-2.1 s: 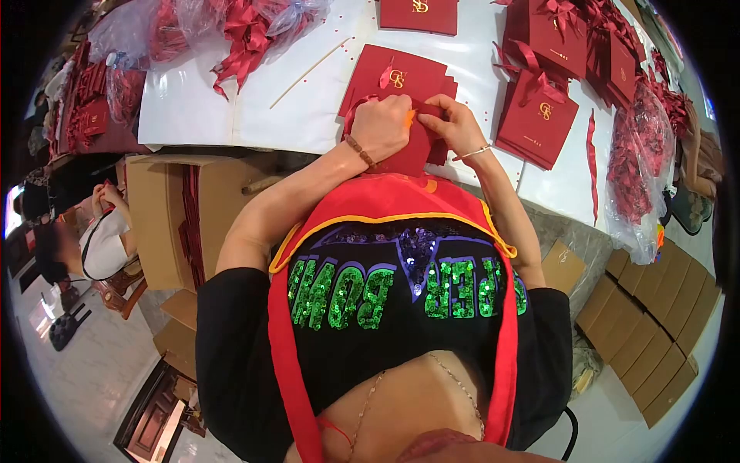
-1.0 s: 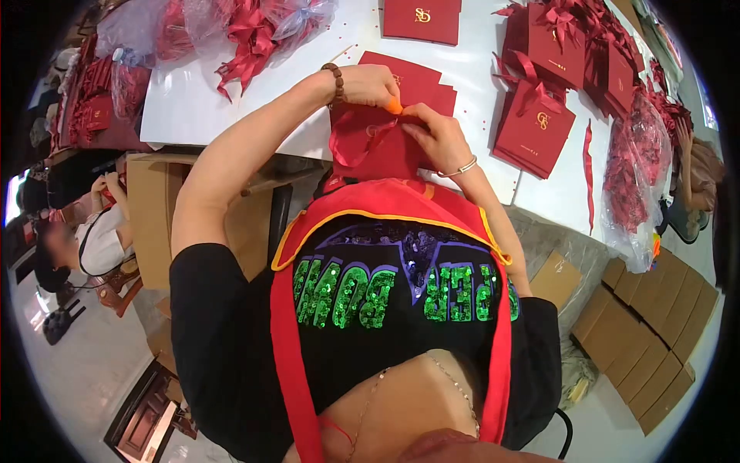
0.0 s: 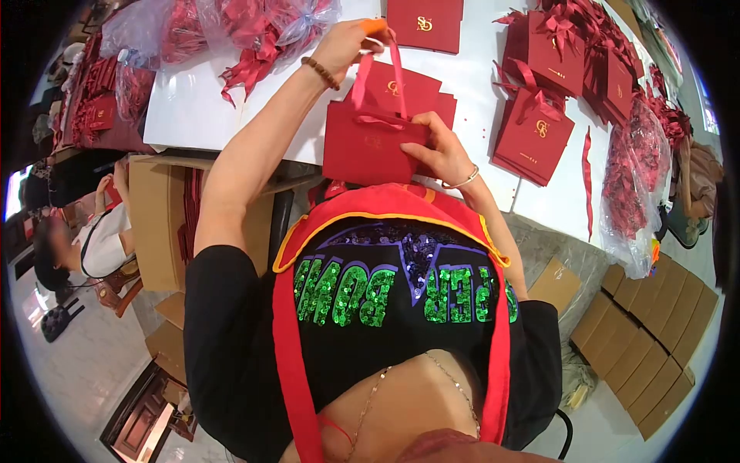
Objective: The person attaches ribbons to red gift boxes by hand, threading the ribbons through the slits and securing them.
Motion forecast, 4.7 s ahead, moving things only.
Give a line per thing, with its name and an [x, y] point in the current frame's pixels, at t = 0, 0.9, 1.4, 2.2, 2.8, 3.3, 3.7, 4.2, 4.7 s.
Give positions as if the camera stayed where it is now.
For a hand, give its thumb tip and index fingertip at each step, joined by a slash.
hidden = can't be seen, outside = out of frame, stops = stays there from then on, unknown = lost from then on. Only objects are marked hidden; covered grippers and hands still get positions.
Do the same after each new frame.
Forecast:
red gift bag with gold logo: [371, 145] [407, 139] [410, 149] [411, 151] [411, 148] [412, 153] stops
red satin ribbon: [365, 69] [402, 79] [417, 88] [407, 87] stops
red satin ribbon: hidden hidden [252, 62] [287, 91] [283, 87] [319, 121] stops
left hand: [381, 26]/[392, 33] [381, 106]/[378, 88] [277, 64]/[263, 57] [325, 122]/[324, 115] [327, 92]/[327, 90] [392, 125]/[395, 120] [396, 127]/[397, 123] stops
right hand: [405, 147]/[410, 124] [434, 121]/[438, 115] [424, 120]/[431, 112] [417, 121]/[429, 113] [419, 119]/[422, 116] [414, 127]/[415, 113] stops

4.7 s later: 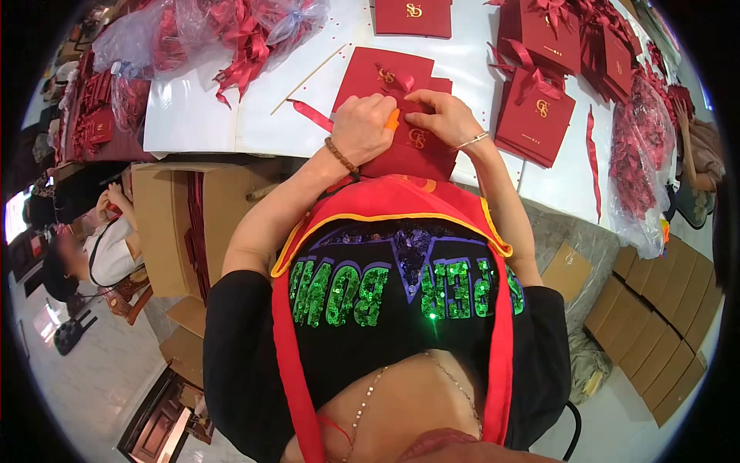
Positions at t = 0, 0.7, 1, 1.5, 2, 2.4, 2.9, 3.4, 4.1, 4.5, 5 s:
red satin ribbon: [399, 79] [400, 78] [400, 78] [400, 78] [403, 86] [406, 91] [414, 75] [415, 96] [413, 79] [407, 79] [396, 70]
red satin ribbon: [313, 116] [314, 116] [315, 116] [318, 119] [366, 133] [343, 136] [371, 129] [376, 127] [337, 115] [326, 94] [384, 135]
left hand: [391, 116]/[390, 113] [392, 114]/[390, 112] [395, 113]/[390, 109] [398, 116]/[398, 112] [395, 103]/[393, 96] [389, 111]/[376, 112] [395, 58]/[395, 64] [390, 95]/[390, 93] [277, 135]/[279, 126] [245, 80]/[245, 77] [409, 107]/[414, 101]
right hand: [409, 117]/[407, 100] [409, 115]/[405, 99] [410, 114]/[406, 98] [411, 114]/[407, 101] [408, 119]/[414, 104] [403, 127]/[404, 115] [406, 120]/[412, 107] [442, 128]/[452, 112] [445, 125]/[452, 120] [443, 126]/[448, 114] [425, 123]/[433, 112]

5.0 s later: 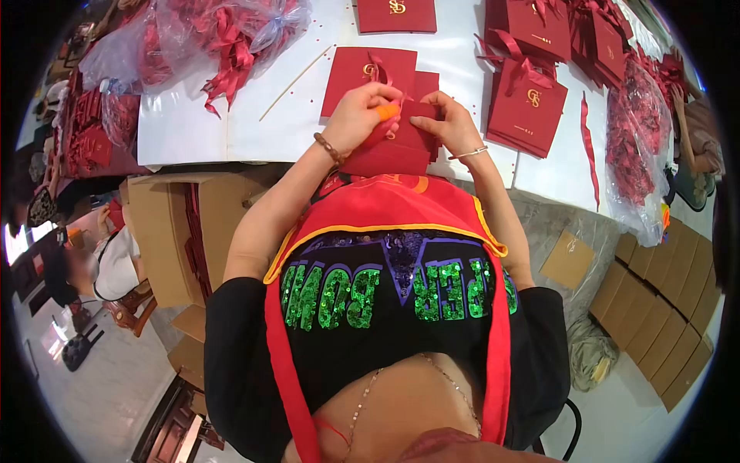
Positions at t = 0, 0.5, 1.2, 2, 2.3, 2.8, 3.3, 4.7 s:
red satin ribbon: [380, 69] [381, 75] [380, 76] [378, 69] [382, 69] [387, 70] [393, 70] [397, 68]
red satin ribbon: [372, 137] [342, 121] [346, 127] [349, 130] [374, 149] [363, 149] [359, 152] [362, 155]
left hand: [396, 106]/[401, 99] [407, 117]/[402, 111] [406, 115]/[408, 107] [407, 114]/[407, 108] [397, 109]/[395, 102] [403, 108]/[396, 108] [394, 98]/[393, 97] [400, 101]/[394, 105]

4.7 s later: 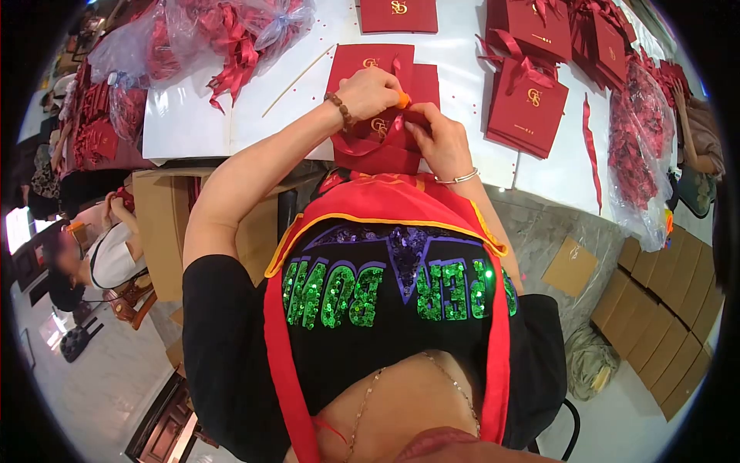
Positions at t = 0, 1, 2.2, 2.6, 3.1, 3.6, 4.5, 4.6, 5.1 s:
red gift bag with gold logo: [377, 140] [376, 138] [394, 110] [400, 110] [550, 110] [532, 97] [534, 117] [534, 116] [531, 109]
red satin ribbon: [395, 65] [395, 76] [444, 51] [461, 69] [594, 98] [549, 71] [540, 73] stops
red satin ribbon: [361, 150] [350, 115] [416, 51] [442, 65] [575, 91] [533, 64] [525, 73] [530, 76] [538, 75]
left hand: [399, 98]/[393, 102] [367, 33]/[371, 49] [336, 30]/[341, 17] [380, 94]/[390, 60] [542, 135]/[567, 94] [541, 136]/[551, 110] [516, 103]/[507, 69] [519, 99]/[512, 67] [508, 81]/[509, 60]
right hand: [408, 125]/[413, 107] [407, 119]/[414, 110] [430, 114]/[443, 95] [442, 107]/[444, 107] [573, 138]/[559, 125] [548, 139]/[552, 131] [546, 121]/[560, 113] [542, 123]/[560, 115] [538, 123]/[542, 103]

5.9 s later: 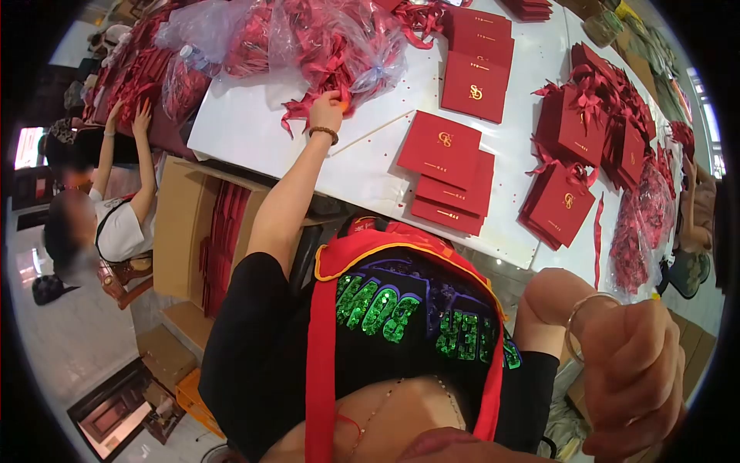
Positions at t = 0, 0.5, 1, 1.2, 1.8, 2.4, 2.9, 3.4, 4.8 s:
red gift bag with gold logo: [441, 148] [441, 148] [441, 148] [441, 148] [438, 148] [447, 187] [446, 199] stops
red satin ribbon: [330, 97] [360, 119] [375, 130] [377, 127] [370, 125] [380, 141] [387, 151] [399, 154] [403, 151]
left hand: [342, 102]/[337, 93] [357, 129]/[353, 125] [395, 148]/[383, 143] [391, 140]/[390, 134] [406, 146]/[403, 135] [416, 168]/[419, 168] [429, 165]/[430, 159] [443, 168]/[443, 163] [438, 170]/[441, 165]

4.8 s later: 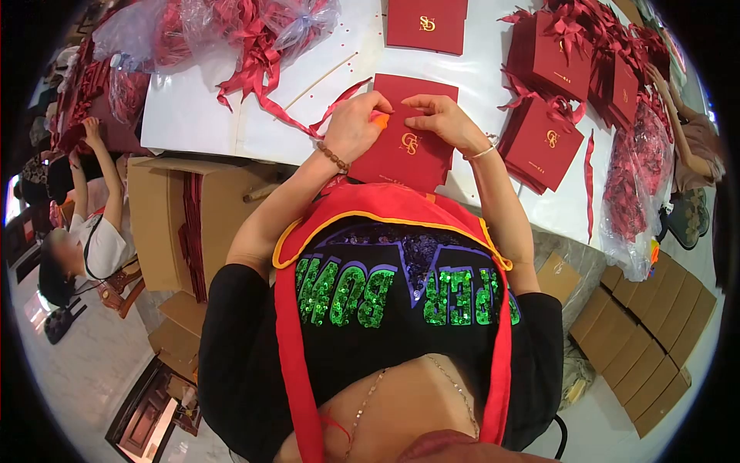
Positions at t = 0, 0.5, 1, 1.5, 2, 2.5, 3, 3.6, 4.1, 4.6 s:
red satin ribbon: [338, 102] [340, 101] [340, 101] [339, 101] [339, 104] [341, 90] [342, 120] [371, 119] [356, 117] [356, 120]
left hand: [382, 117]/[386, 110] [391, 117]/[391, 113] [392, 114]/[396, 96] [393, 115]/[397, 98] [396, 110]/[405, 97] [395, 117]/[396, 98] [389, 106]/[387, 106] [402, 84]/[397, 86] [348, 59]/[346, 59] [356, 64]/[351, 63]
right hand: [408, 122]/[400, 108] [407, 125]/[400, 109] [407, 124]/[401, 110] [407, 123]/[401, 109] [410, 125]/[406, 111] [405, 128]/[403, 111] [398, 130]/[401, 117] [402, 128]/[404, 118] [438, 137]/[447, 127] [439, 139]/[443, 133]

